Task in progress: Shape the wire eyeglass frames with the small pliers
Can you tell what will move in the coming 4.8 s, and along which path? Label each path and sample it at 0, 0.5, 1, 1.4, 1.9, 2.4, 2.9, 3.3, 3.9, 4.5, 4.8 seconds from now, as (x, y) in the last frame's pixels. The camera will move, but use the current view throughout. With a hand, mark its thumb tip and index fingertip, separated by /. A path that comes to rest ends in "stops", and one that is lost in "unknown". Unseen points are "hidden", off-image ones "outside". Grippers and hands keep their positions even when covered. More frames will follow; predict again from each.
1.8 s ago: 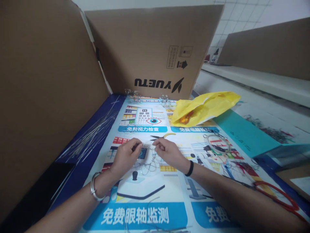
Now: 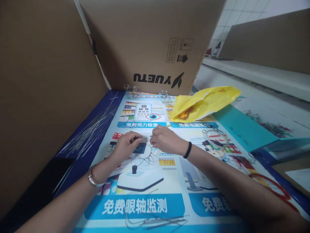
looped thin wire frame: (147, 154) (146, 155) (150, 158) (151, 159) (151, 159) (151, 157) (148, 156) stops
left hand: (140, 139)/(142, 139) (138, 138)/(140, 139) (148, 153)/(153, 157) (151, 154)/(157, 161) (150, 154)/(157, 161) (138, 177)/(150, 165) (138, 184)/(151, 165) (137, 185)/(151, 165) (137, 188)/(151, 166) (128, 176)/(140, 163) (128, 174)/(138, 164)

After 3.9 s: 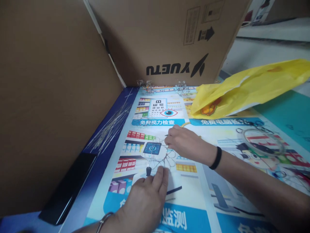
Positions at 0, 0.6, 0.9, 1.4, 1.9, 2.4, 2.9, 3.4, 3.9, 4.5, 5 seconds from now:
left hand: (151, 193)/(167, 170) (141, 178)/(154, 166) (142, 176)/(153, 166) (139, 180)/(153, 165) (140, 178)/(153, 165) (143, 176)/(153, 165) (142, 161)/(152, 156) (139, 157)/(149, 152) (138, 156)/(148, 154) (140, 149)/(144, 146) (145, 149)/(148, 144)

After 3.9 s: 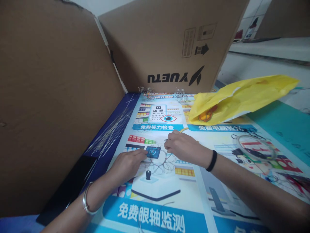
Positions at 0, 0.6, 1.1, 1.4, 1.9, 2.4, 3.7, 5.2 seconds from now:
looped thin wire frame: (161, 164) (161, 159) (161, 159) (160, 158) (163, 159) (164, 157) (164, 157) (163, 154)
left hand: (138, 159)/(148, 158) (141, 152)/(144, 149) (146, 152)/(148, 148) (144, 149)/(147, 143) (161, 172)/(165, 157) (161, 175)/(168, 163) (159, 175)/(166, 162) (158, 176)/(165, 164)
right hand: (168, 149)/(170, 152) (170, 144)/(170, 147) (165, 147)/(170, 148) (164, 147)/(169, 147) (166, 147)/(168, 148) (164, 144)/(168, 144) (166, 148)/(164, 148) (165, 148)/(165, 146)

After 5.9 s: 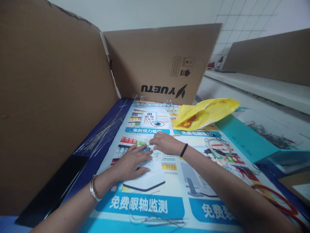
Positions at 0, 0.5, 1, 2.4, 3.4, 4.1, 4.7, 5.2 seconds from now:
looped thin wire frame: (153, 153) (153, 154) (151, 154) (152, 152) (149, 152) (149, 152) (147, 155) (147, 156)
left hand: (147, 171)/(153, 160) (147, 171)/(153, 161) (144, 167)/(149, 161) (140, 161)/(148, 163) (136, 151)/(141, 147) (137, 153)/(141, 150) (136, 151)/(141, 147) (143, 161)/(145, 151)
right hand: (154, 148)/(151, 146) (154, 148)/(151, 146) (158, 150)/(159, 150) (158, 145)/(159, 148) (157, 142)/(151, 141) (159, 145)/(156, 146) (154, 149)/(148, 146) (150, 155)/(146, 147)

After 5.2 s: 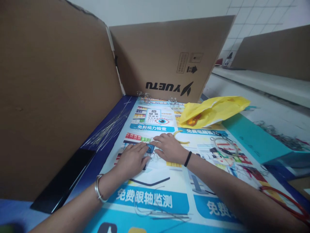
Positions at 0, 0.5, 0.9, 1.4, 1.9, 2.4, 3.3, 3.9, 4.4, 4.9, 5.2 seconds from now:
looped thin wire frame: (152, 153) (152, 153) (151, 151) (154, 147) (159, 148) (158, 147) (154, 146) (155, 146) stops
left hand: (148, 157)/(150, 148) (149, 157)/(149, 148) (148, 157)/(148, 145) (141, 146)/(143, 137) (161, 160)/(166, 148) (161, 162)/(163, 152) (151, 158)/(152, 142) (152, 159)/(155, 144) (155, 159)/(158, 144) stops
right hand: (155, 151)/(150, 144) (155, 150)/(151, 144) (156, 150)/(152, 140) (165, 135)/(159, 129) (167, 133)/(162, 131) (164, 134)/(160, 134) (162, 145)/(157, 140) (160, 140)/(159, 137) (159, 138)/(159, 138) (159, 137)/(158, 137) (160, 135)/(160, 137)

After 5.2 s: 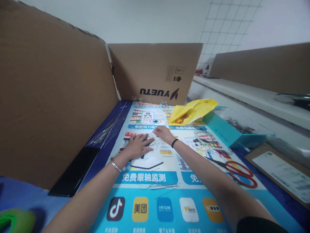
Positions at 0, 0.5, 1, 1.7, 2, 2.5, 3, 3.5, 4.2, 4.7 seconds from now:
looped thin wire frame: (153, 141) (153, 139) (157, 125) (154, 121) stops
small yellow-handled pliers: (168, 134) (167, 134) (173, 130) (173, 131) (172, 133) (174, 136) stops
straight thin wire strand: hidden hidden hidden hidden hidden hidden (130, 147) (153, 166) (153, 171) (152, 168)
left hand: (151, 149)/(153, 140) (155, 148)/(157, 137) (164, 132)/(163, 126) (139, 117)/(141, 117) (117, 124)/(123, 128) (98, 131)/(108, 131) (132, 144)/(132, 150) (144, 176)/(146, 176) (140, 198)/(143, 192) (139, 179)/(139, 180)
right hand: (155, 131)/(155, 133) (165, 134)/(165, 133) (172, 132)/(171, 131) (171, 130)/(170, 128) (172, 132)/(169, 130) (166, 142)/(165, 141) (157, 174)/(156, 171) (165, 170)/(164, 168) (166, 166)/(165, 168) (167, 169)/(165, 169)

